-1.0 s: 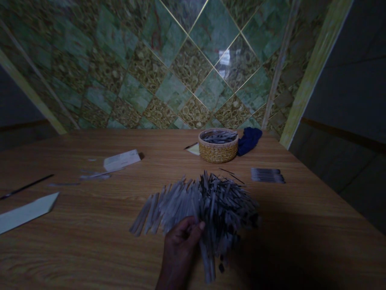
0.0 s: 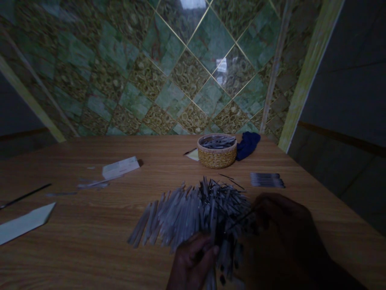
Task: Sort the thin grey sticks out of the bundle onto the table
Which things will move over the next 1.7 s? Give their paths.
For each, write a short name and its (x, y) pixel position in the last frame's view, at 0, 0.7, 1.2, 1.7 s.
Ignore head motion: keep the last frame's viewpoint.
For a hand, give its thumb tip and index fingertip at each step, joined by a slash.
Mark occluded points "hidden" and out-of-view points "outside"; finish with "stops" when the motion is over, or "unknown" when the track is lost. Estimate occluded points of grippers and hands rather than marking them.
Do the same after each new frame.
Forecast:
thin dark stick: (240, 219) (247, 219) (243, 225) (240, 233)
left hand: (217, 248)/(213, 264) (220, 255)/(226, 259) (218, 256)/(222, 259) (227, 270)/(234, 273)
right hand: (259, 201)/(256, 210) (269, 196)/(264, 200) (264, 202)/(258, 203) (260, 197)/(257, 199)

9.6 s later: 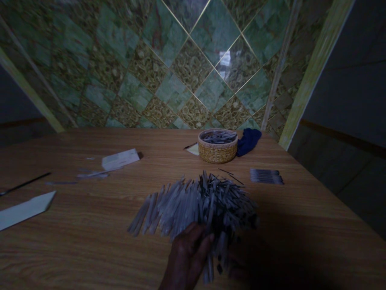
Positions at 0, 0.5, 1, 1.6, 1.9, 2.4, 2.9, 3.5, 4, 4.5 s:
thin grey stick: hidden hidden hidden (213, 226) (215, 228) (215, 229) (217, 232) (221, 237) stops
left hand: (210, 235)/(210, 247) (210, 235)/(210, 248) (211, 235)/(209, 250) (212, 238)/(212, 247) (213, 242)/(213, 253) (214, 243)/(213, 255) (215, 247)/(216, 256) (219, 252)/(221, 259) (220, 251)/(224, 259) (223, 250)/(225, 262)

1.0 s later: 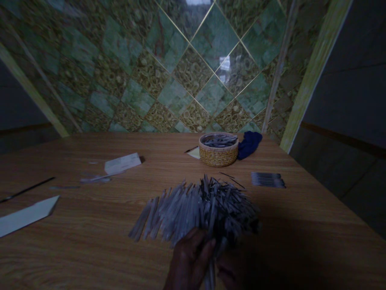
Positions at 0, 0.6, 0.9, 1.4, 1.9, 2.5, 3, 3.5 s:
thin grey stick: hidden (215, 231) (217, 233) (217, 234) (218, 237) (223, 242) stops
left hand: (213, 241)/(211, 255) (214, 243)/(214, 253) (215, 247)/(215, 259) (215, 249)/(215, 261) (217, 253)/(218, 262) (221, 258)/(223, 265) (222, 257)/(226, 266) (225, 256)/(228, 269)

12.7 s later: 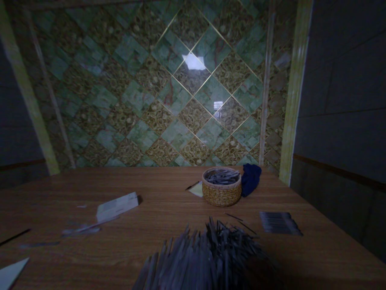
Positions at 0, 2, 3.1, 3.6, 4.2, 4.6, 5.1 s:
pile of thin grey sticks: (208, 259) (208, 259) (224, 279) (222, 277) (222, 276) (220, 274) (218, 273)

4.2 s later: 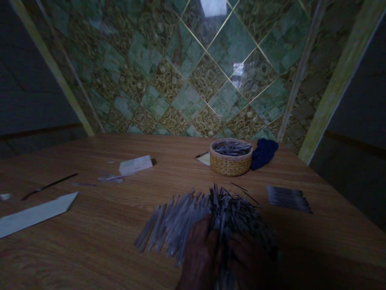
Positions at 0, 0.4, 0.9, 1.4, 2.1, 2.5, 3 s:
left hand: (215, 246)/(218, 241) (209, 236)/(213, 235) (205, 232)/(209, 230) (210, 235)/(213, 233) (219, 242)/(223, 240) (217, 241)/(224, 239) (220, 242)/(225, 237)
right hand: (231, 265)/(228, 263) (230, 264)/(230, 263) (233, 264)/(228, 263) (243, 266)/(235, 259) (257, 226)/(248, 225) (258, 226)/(251, 226) (255, 233)/(250, 233)

